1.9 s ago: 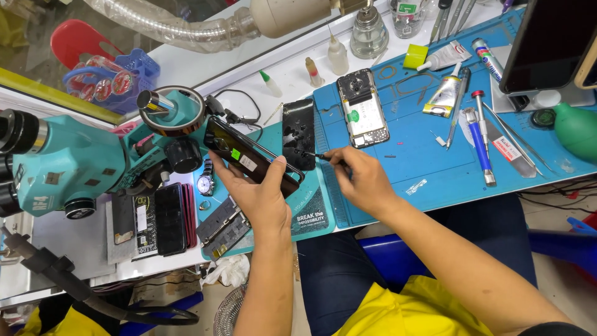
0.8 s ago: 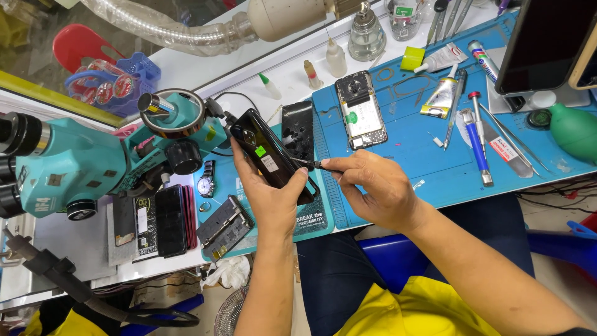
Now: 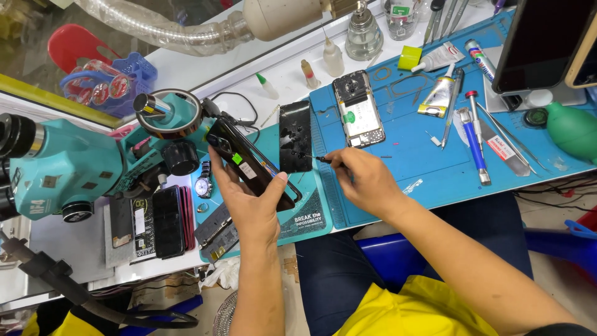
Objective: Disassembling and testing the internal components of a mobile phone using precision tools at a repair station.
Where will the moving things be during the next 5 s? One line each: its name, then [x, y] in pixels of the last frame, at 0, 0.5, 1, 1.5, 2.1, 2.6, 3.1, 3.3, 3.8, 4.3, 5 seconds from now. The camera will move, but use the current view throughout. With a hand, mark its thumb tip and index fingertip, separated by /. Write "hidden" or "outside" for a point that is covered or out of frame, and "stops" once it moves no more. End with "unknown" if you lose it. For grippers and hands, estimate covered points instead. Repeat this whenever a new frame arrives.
black phone with green sticker: [252, 161] [258, 162] [275, 164] [275, 163] [265, 165] [260, 168] [266, 168] [271, 168] [273, 168] [265, 167] [253, 167]
black precision screwdriver: [330, 161] [327, 160] [319, 157] [318, 157] [326, 143] [322, 162] [325, 139] [314, 150] [311, 151] [318, 158] [329, 162]
left hand: [282, 176]/[210, 146] [291, 176]/[220, 144] [307, 184]/[242, 139] [307, 183]/[242, 138] [297, 183]/[230, 141] [291, 188]/[224, 146] [298, 188]/[232, 145] [302, 187]/[236, 144] [305, 187]/[237, 141] [295, 184]/[227, 144] [280, 177]/[215, 149]
right hand: [337, 164]/[335, 167] [331, 164]/[329, 166] [330, 163]/[338, 182] [327, 164]/[336, 181] [338, 148]/[340, 163] [329, 163]/[327, 168] [332, 148]/[336, 166] [322, 158]/[331, 179] [317, 159]/[325, 176] [323, 162]/[330, 180] [335, 165]/[340, 175]

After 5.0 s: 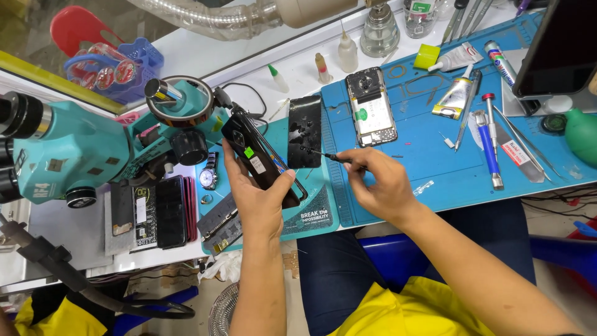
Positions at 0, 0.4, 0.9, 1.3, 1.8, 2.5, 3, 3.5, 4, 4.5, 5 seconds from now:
black phone with green sticker: [263, 161] [268, 159] [268, 159] [267, 159] [250, 159] [250, 159] [257, 156] [259, 156] [274, 160] [286, 162] [297, 177]
black precision screwdriver: [341, 160] [336, 191] [335, 189] [374, 165] [334, 155] [346, 163] [343, 198] [341, 193] [359, 152] [350, 170] [367, 175]
left hand: [290, 172]/[225, 140] [295, 172]/[231, 139] [297, 171]/[231, 138] [294, 170]/[232, 141] [284, 167]/[205, 145] [283, 168]/[205, 147] [292, 166]/[213, 146] [293, 167]/[214, 146] [312, 171]/[227, 142] [331, 173]/[242, 142] [316, 204]/[287, 135]
right hand: [347, 162]/[352, 173] [347, 195]/[358, 214] [344, 193]/[356, 213] [385, 167]/[390, 167] [336, 159]/[332, 158] [351, 165]/[352, 166] [356, 205]/[360, 222] [352, 201]/[355, 217] [381, 165]/[359, 162] [336, 201]/[332, 187] [352, 199]/[350, 199]

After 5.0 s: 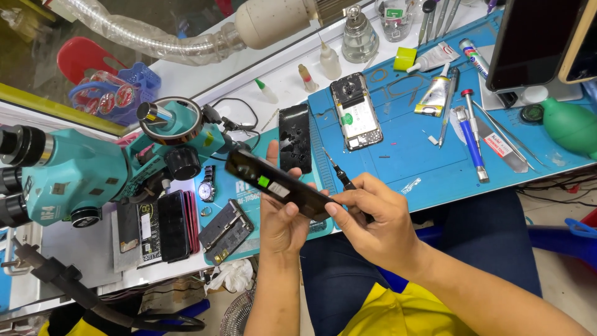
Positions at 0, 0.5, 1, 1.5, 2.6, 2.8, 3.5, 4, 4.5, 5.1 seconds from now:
black phone with green sticker: [280, 185] [277, 195] [286, 194] [287, 193] [295, 200] [294, 200] [309, 204] [318, 210] [315, 203] [308, 197]
black precision screwdriver: [344, 178] [341, 190] [347, 190] [347, 194] [355, 193] [353, 194] [336, 192] [332, 183] [399, 153] [363, 188]
left hand: [298, 210]/[271, 146] [299, 204]/[269, 150] [305, 203]/[281, 148] [293, 191]/[262, 142] [270, 186]/[247, 137] [270, 184]/[243, 138] [300, 184]/[252, 137] [312, 190]/[262, 142] [294, 182]/[257, 145] [289, 178]/[245, 146]
right hand: [332, 202]/[330, 202] [328, 217]/[330, 212] [336, 218]/[338, 218] [336, 221]/[339, 223] [344, 220]/[350, 225] [343, 221]/[348, 226] [330, 223]/[313, 191] [336, 218]/[312, 182] [408, 167]/[389, 192] [353, 209]/[355, 215]

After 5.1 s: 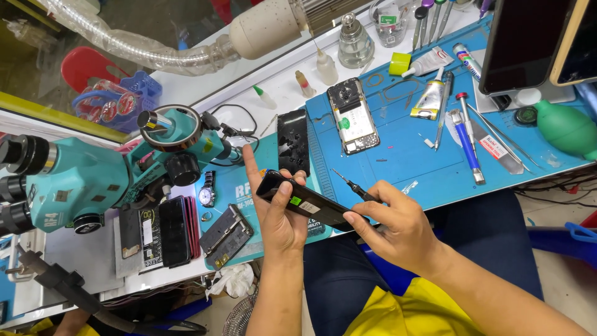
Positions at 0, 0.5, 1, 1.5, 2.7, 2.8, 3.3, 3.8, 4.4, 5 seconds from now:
black phone with green sticker: [306, 201] [303, 202] [301, 204] [304, 204] [306, 168] [311, 167] [317, 165] [297, 180] [356, 194] [351, 195]
black precision screwdriver: [360, 191] [359, 192] [356, 199] [352, 190] [355, 180] [362, 176] [364, 168] [358, 179] [364, 170] [357, 170]
left hand: [288, 182]/[245, 151] [306, 199]/[265, 150] [313, 202]/[270, 159] [323, 202]/[272, 159] [316, 183]/[279, 159] [324, 185]/[286, 157] [353, 201]/[319, 168] [307, 192]/[304, 175] [338, 188]/[339, 173] [336, 187]/[342, 180]
right hand: [351, 212]/[353, 218] [349, 210]/[349, 218] [347, 214]/[350, 223] [341, 206]/[343, 212] [350, 201]/[341, 200] [354, 197]/[345, 194] [357, 190]/[349, 190] [351, 199]/[342, 201] [366, 194]/[374, 199] [355, 193]/[353, 198]

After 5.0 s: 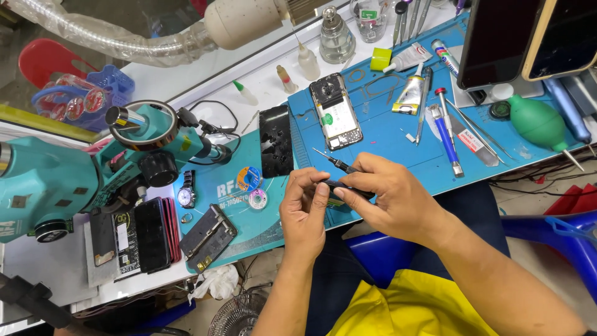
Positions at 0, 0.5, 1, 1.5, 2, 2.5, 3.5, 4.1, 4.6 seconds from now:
black phone with green sticker: [338, 191] [333, 192] [334, 194] [334, 194] [323, 162] [304, 156] [300, 165] stops
black precision screwdriver: [343, 166] [340, 169] [339, 172] [356, 170] [364, 199] [372, 161] [361, 185] [372, 161] [362, 159]
left hand: [322, 184]/[328, 176] [320, 185]/[330, 182] [322, 185]/[331, 188] [307, 186]/[318, 190] [308, 188]/[303, 163] [321, 189]/[295, 172] [294, 176]/[292, 168] [319, 191]/[285, 163] [329, 188]/[282, 164]
right hand: [342, 189]/[339, 194] [339, 190]/[331, 195] [340, 194]/[331, 200] [352, 194]/[344, 198] [345, 199]/[347, 206] [353, 174]/[349, 169] [353, 192]/[354, 206] [360, 176]/[355, 179] [353, 174]/[345, 172]

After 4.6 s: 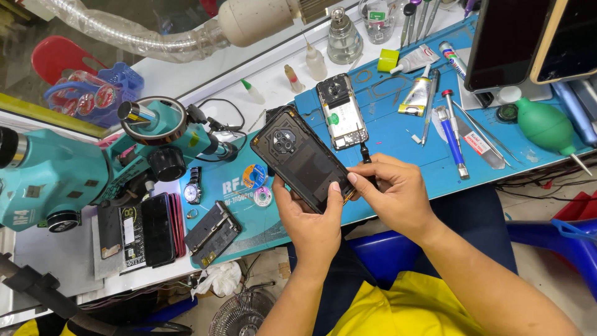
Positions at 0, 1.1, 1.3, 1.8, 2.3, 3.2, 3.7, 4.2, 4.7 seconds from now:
black phone with green sticker: [304, 161] [325, 177] [324, 177] [323, 181] [314, 184] [372, 198] [363, 199] stops
black precision screwdriver: [367, 159] [362, 151] [361, 152] [359, 155] [363, 155] [410, 141] [423, 167] [405, 183] [405, 183]
small white glue bottle: [256, 94] [256, 94] [256, 94] [256, 94] [256, 94] [256, 94] [256, 94] [256, 94] [267, 117]
green pointed bottle cap: [246, 84] [246, 84] [246, 84] [246, 84] [246, 84] [246, 84] [246, 84] [246, 84] [265, 98]
left hand: [333, 187]/[287, 162] [350, 205]/[315, 155] [349, 204]/[314, 154] [344, 203]/[312, 159] [325, 196]/[320, 165] [367, 214]/[373, 183] [350, 194]/[332, 169] [265, 93]/[224, 81] [272, 101]/[263, 98]
right hand: [357, 174]/[349, 171] [353, 173]/[349, 171] [351, 174]/[349, 172] [349, 178]/[347, 174] [351, 173]/[347, 174] [409, 146]/[411, 138] [424, 177]/[428, 166] [427, 173]/[437, 159] [379, 172]/[380, 146]

